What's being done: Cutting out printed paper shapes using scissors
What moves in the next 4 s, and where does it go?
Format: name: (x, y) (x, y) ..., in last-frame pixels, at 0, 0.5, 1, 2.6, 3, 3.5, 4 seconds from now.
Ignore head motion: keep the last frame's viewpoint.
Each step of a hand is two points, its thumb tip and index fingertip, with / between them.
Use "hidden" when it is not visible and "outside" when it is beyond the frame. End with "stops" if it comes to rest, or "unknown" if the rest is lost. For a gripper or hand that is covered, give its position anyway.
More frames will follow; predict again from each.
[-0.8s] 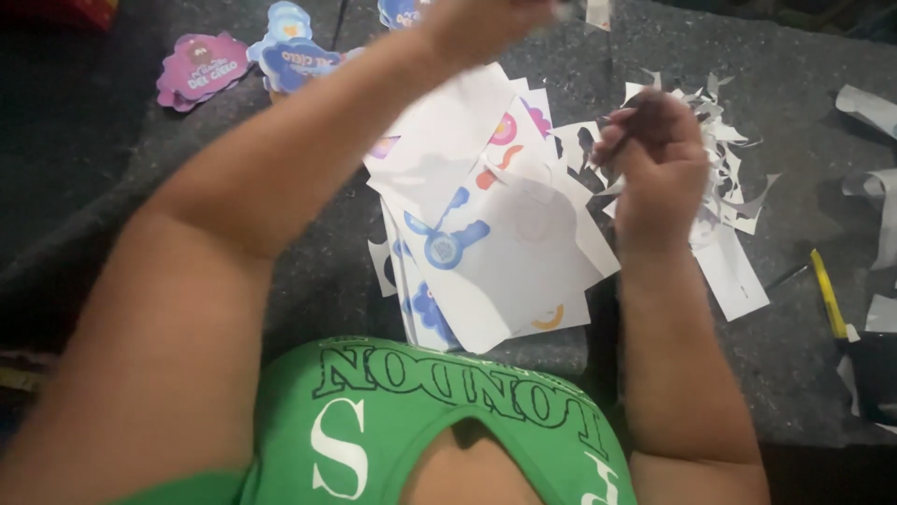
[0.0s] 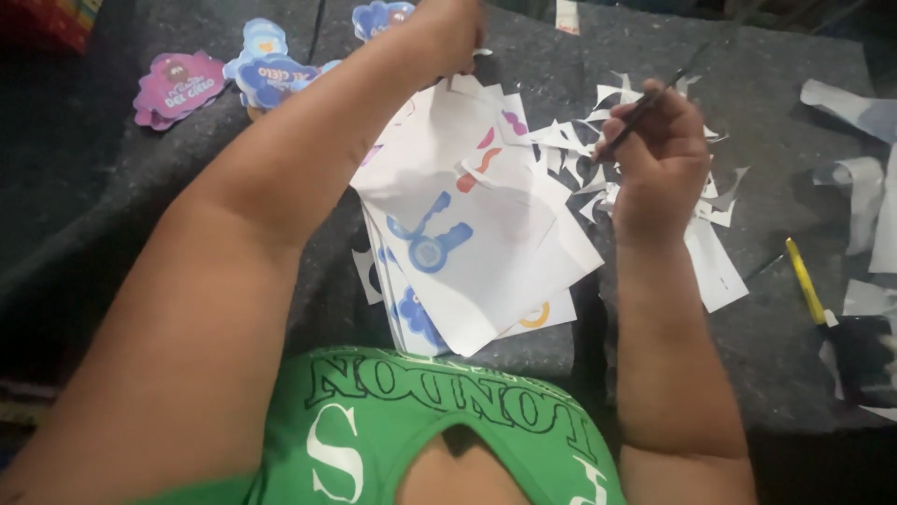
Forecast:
dark scissors: (626, 123) (622, 131) (600, 152) hidden hidden hidden hidden
small white paper scrap: (481, 53) (512, 39) (586, 100) hidden hidden hidden hidden
left hand: (466, 74)/(472, 56) (492, 32)/(506, 29) (570, 97)/(570, 112) (492, 151)/(531, 84) (362, 63)/(498, 12) (501, 164)/(536, 89) (538, 127)/(547, 6)
right hand: (614, 121)/(640, 93) (609, 128)/(637, 96) (594, 172)/(609, 152) (632, 164)/(592, 96) (723, 187)/(638, 58) (488, 165)/(520, 90) (554, 128)/(565, 108)

